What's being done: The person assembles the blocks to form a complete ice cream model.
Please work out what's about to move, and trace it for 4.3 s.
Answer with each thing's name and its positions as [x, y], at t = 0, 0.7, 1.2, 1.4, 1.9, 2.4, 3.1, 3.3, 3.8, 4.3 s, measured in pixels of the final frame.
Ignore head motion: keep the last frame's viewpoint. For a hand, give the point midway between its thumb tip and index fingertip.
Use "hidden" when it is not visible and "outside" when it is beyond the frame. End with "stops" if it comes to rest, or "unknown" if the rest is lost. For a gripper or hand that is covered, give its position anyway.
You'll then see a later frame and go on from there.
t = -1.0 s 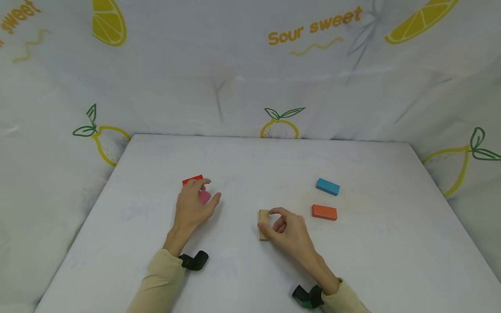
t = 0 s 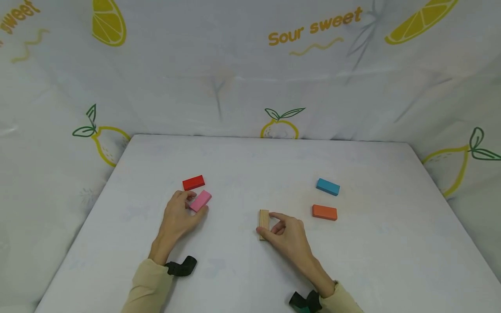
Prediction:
plain wooden block: [264, 224] [264, 225] [264, 225] [263, 226] [262, 227] [261, 231] stops
pink block: [200, 201] [202, 201] [216, 197] [223, 196] [246, 199] [256, 202] [260, 205] stops
left hand: [205, 203] [207, 203] [221, 200] [229, 200] [251, 201] [262, 204] [266, 207] [266, 207] [258, 206] [258, 208]

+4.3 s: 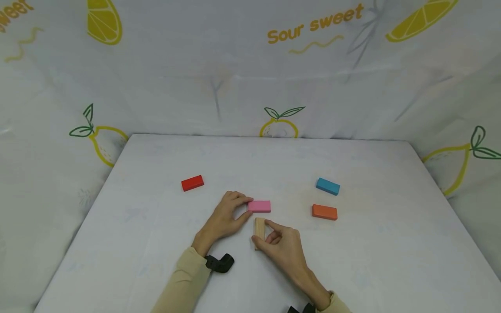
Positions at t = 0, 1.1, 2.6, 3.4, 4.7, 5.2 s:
right hand: [265, 230] [264, 230] [277, 221] [320, 199] [331, 212] [328, 214]

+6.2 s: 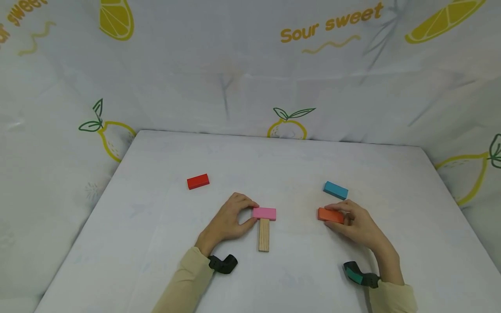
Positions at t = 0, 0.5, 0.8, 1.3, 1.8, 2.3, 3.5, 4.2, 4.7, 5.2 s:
orange block: [330, 216] [322, 208] [317, 204] [301, 198] [292, 202] [286, 203] [281, 204] [279, 204] [274, 204] [272, 203]
right hand: [333, 218] [326, 210] [320, 207] [304, 200] [295, 203] [289, 206] [288, 205] [295, 207] [288, 206] [289, 204]

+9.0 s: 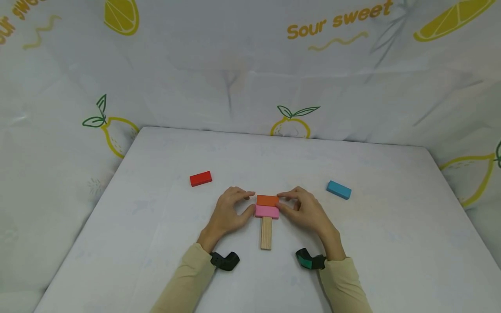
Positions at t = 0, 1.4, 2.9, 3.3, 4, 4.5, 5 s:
red block: [201, 178] [201, 178] [201, 178] [204, 177] [221, 175] [232, 178] [244, 184]
left hand: [259, 201] [198, 176] [199, 180] [201, 180] [220, 178] [230, 180] [243, 184]

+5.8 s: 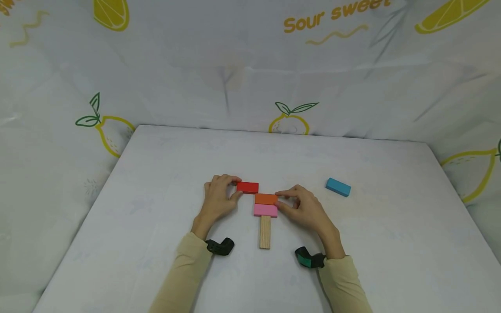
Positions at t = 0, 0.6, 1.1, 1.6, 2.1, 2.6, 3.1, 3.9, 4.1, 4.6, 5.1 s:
red block: [247, 188] [247, 188] [249, 188] [253, 188] [257, 188] [258, 188] [261, 188] [266, 189] stops
left hand: [247, 188] [242, 187] [244, 188] [247, 188] [252, 189] [252, 188] [257, 189] [260, 188] stops

